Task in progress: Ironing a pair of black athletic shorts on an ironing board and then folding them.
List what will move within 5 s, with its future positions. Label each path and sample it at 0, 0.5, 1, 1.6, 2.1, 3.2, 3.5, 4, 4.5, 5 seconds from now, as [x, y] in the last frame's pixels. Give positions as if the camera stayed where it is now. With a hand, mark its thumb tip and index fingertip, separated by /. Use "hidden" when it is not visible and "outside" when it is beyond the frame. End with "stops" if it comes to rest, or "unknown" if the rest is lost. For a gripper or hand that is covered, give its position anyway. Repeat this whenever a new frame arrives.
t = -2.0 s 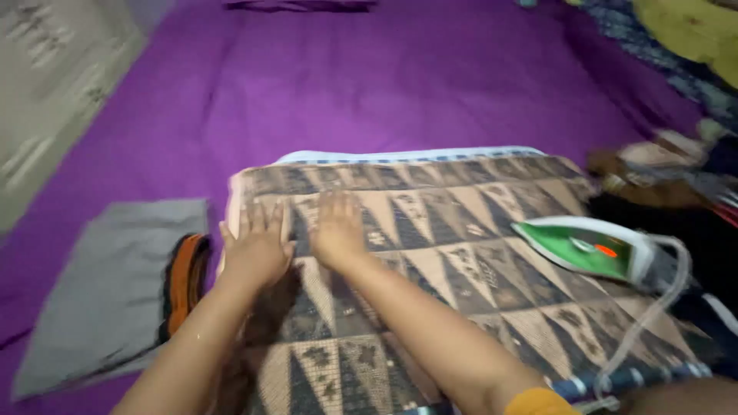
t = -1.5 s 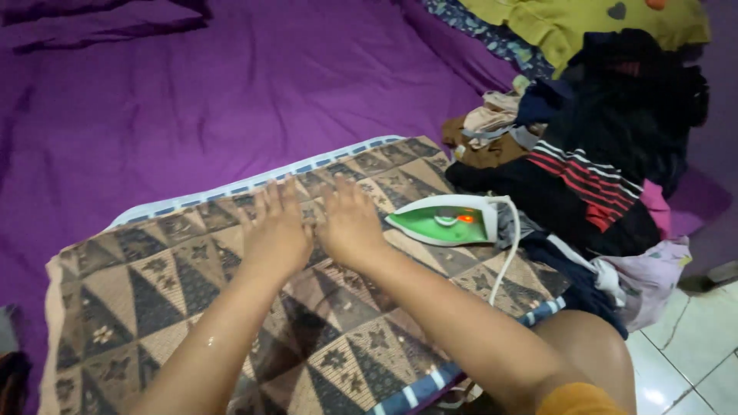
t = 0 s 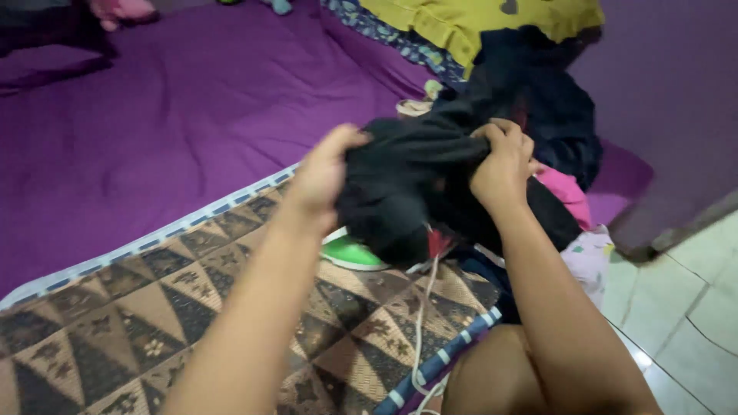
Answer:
black athletic shorts with red and white stripes: [421, 184] [160, 370] [132, 375] [86, 402] outside [168, 376] outside [96, 390] [77, 398] [78, 406]
green and white clothes iron: [352, 252] [352, 252] [352, 252] [352, 252] [352, 252] [336, 264] [96, 371] [4, 399] outside outside
left hand: [372, 141]/[382, 145] outside/[133, 375] [131, 385]/[142, 365] [72, 369]/[81, 321] unknown
right hand: [483, 171]/[470, 144] [284, 345]/[255, 319] [271, 319]/[266, 307] [214, 393]/[209, 368] [188, 132]/[181, 103] [314, 248]/[351, 240] [32, 379]/[115, 333] outside outside outside

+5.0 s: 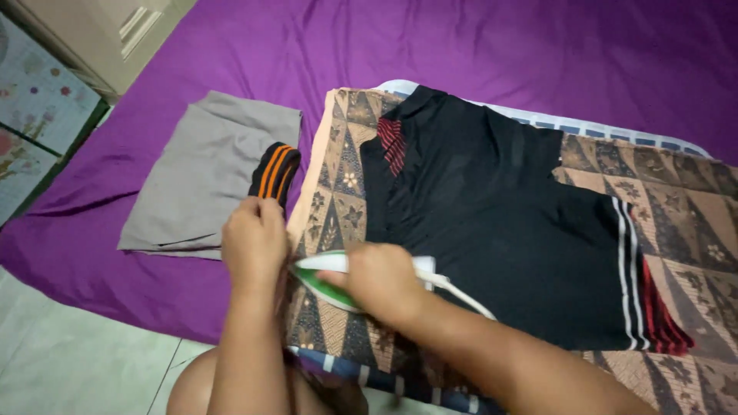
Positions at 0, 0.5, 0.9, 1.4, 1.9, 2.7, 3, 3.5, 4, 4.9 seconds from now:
green and white clothes iron: [352, 280] [487, 293] [499, 314] [630, 312] [493, 309] [732, 313] [581, 258] [649, 234] [594, 205] [376, 214]
left hand: [268, 205]/[273, 215] [395, 249]/[371, 262] [369, 241]/[354, 252] [409, 267]/[375, 277] [362, 255]/[352, 264] [389, 261]/[379, 223] [506, 295]/[497, 269] [506, 297]/[497, 251] [499, 304]/[485, 256] [463, 362]/[423, 309]
right hand: [322, 275]/[358, 266] [465, 288]/[503, 280] [482, 318]/[507, 296] [602, 299]/[654, 309] [463, 322]/[501, 299] [696, 289]/outside [558, 239]/[599, 254] [624, 207]/[662, 241] [569, 180]/[610, 197] [347, 206]/[384, 200]

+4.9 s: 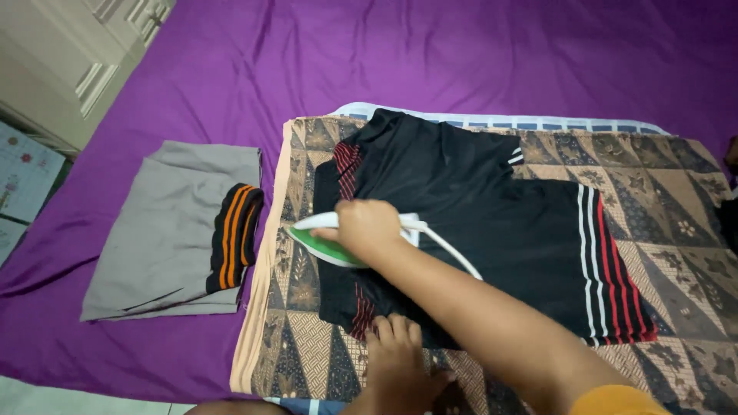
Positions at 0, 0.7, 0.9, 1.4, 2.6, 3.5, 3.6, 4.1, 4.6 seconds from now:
black athletic shorts with red and white stripes: [461, 225] [461, 225] [461, 225] [461, 225] [461, 225] [451, 243] [450, 242] [480, 306] [497, 320]
green and white clothes iron: [344, 240] [343, 244] [422, 255] [542, 192] outside outside stops
left hand: [455, 376]/[408, 326] [460, 364]/[409, 322] [435, 319]/[399, 306] [421, 265]/[406, 228] [400, 254]/[392, 226] [347, 205]/[323, 210] [342, 224]/[335, 227] [392, 241]/[376, 195] [383, 306]/[384, 264]
right hand: [313, 236]/[351, 224] [297, 236]/[334, 223] [360, 244]/[395, 231] [464, 178]/[498, 181] [600, 310]/[650, 309] [551, 200]/[552, 180] [560, 217]/[558, 210] [536, 258]/[540, 235] [528, 253]/[524, 239]

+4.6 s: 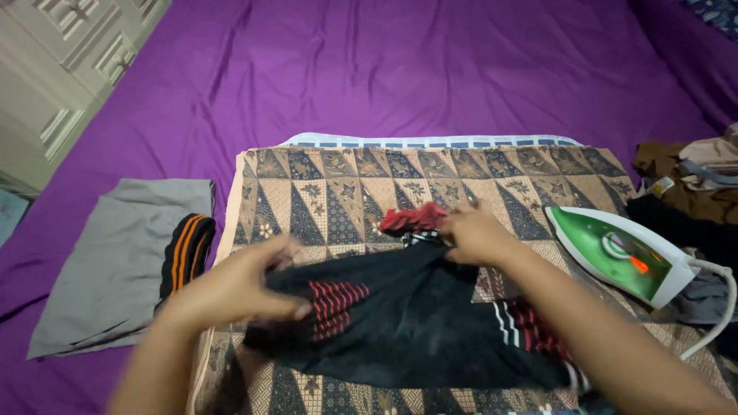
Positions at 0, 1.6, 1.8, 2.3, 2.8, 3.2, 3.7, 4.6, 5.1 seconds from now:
black athletic shorts with red and white stripes: [409, 317] [446, 324] [418, 270] [401, 278] [397, 267] [416, 252] [418, 127] [445, 288] [421, 310]
left hand: [298, 309]/[301, 272] [160, 172]/[140, 109] [247, 186]/[216, 157] [302, 242]/[291, 248] [435, 352]/[412, 318] [353, 330]/[348, 320] [266, 156]/[265, 117] [356, 257]/[325, 244] [349, 279]/[346, 274]
right hand: [448, 257]/[445, 245] [735, 244]/[730, 227] [612, 187]/[625, 171] [514, 328]/[534, 334] [501, 331]/[517, 337] [605, 268]/[605, 278] [706, 86]/[725, 64] [598, 380]/[580, 353] [401, 254]/[386, 244]

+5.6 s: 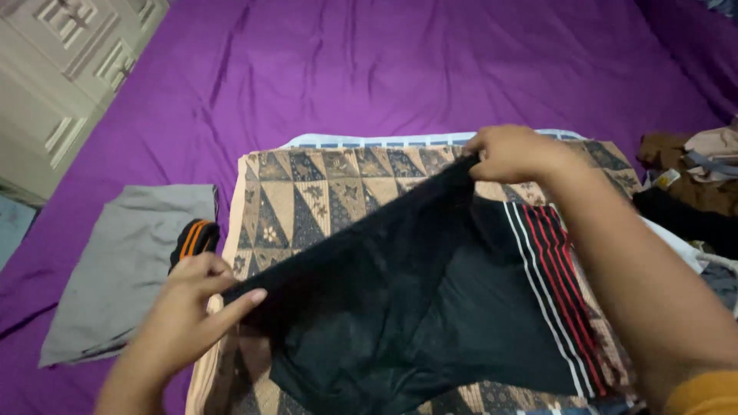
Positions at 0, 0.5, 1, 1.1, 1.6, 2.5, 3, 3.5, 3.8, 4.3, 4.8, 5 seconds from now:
black athletic shorts with red and white stripes: [427, 305] [416, 359] [410, 356] [402, 353] [395, 310] [396, 268] [385, 276] stops
green and white clothes iron: [671, 244] [671, 244] [671, 244] [671, 244] [671, 244] [671, 244] [633, 250] [474, 230] [285, 207] [241, 209] [238, 235] [275, 259]
left hand: [261, 301]/[248, 306] [293, 331]/[263, 346] [318, 339]/[308, 339] [303, 331]/[283, 312] [232, 255]/[226, 261] [388, 273]/[375, 239] [363, 276]/[330, 237] [328, 281]/[285, 252] [316, 305]/[275, 261] [310, 325]/[269, 277] [311, 341]/[276, 292] [309, 338]/[274, 293]
right hand: [476, 172]/[473, 171] [442, 194]/[446, 199] [516, 304]/[525, 294] [519, 298]/[529, 298] [648, 237]/[644, 238] [526, 284]/[546, 296] [605, 230]/[653, 221] [474, 194]/[515, 201] [292, 187]/[328, 179] [260, 194]/[299, 185] [239, 224]/[271, 215] [315, 247]/[352, 238]

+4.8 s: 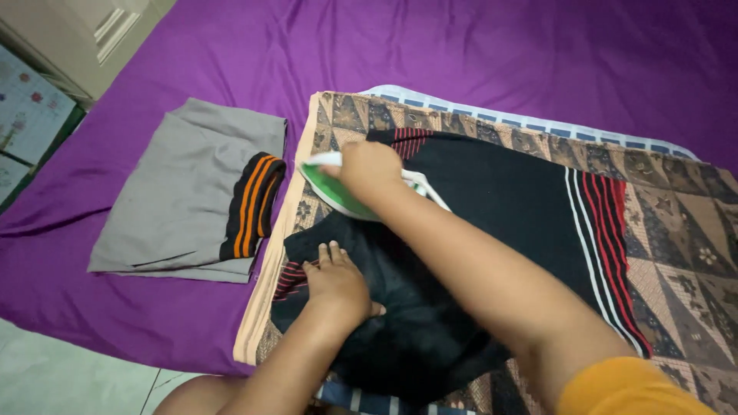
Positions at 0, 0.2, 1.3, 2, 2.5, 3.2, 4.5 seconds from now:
green and white clothes iron: [352, 187] [442, 235] outside outside [517, 143] [409, 139] [606, 168]
left hand: [378, 311]/[342, 251] [378, 309]/[342, 251] [434, 235]/[416, 202] [445, 207]/[422, 174] [363, 185]/[346, 168] [349, 191]/[325, 175] [423, 201]/[394, 167]
right hand: [323, 169]/[356, 167] [409, 215]/[447, 212] outside [641, 230]/[680, 252] [461, 124]/[499, 134] [372, 135]/[401, 137] [521, 152]/[550, 158]

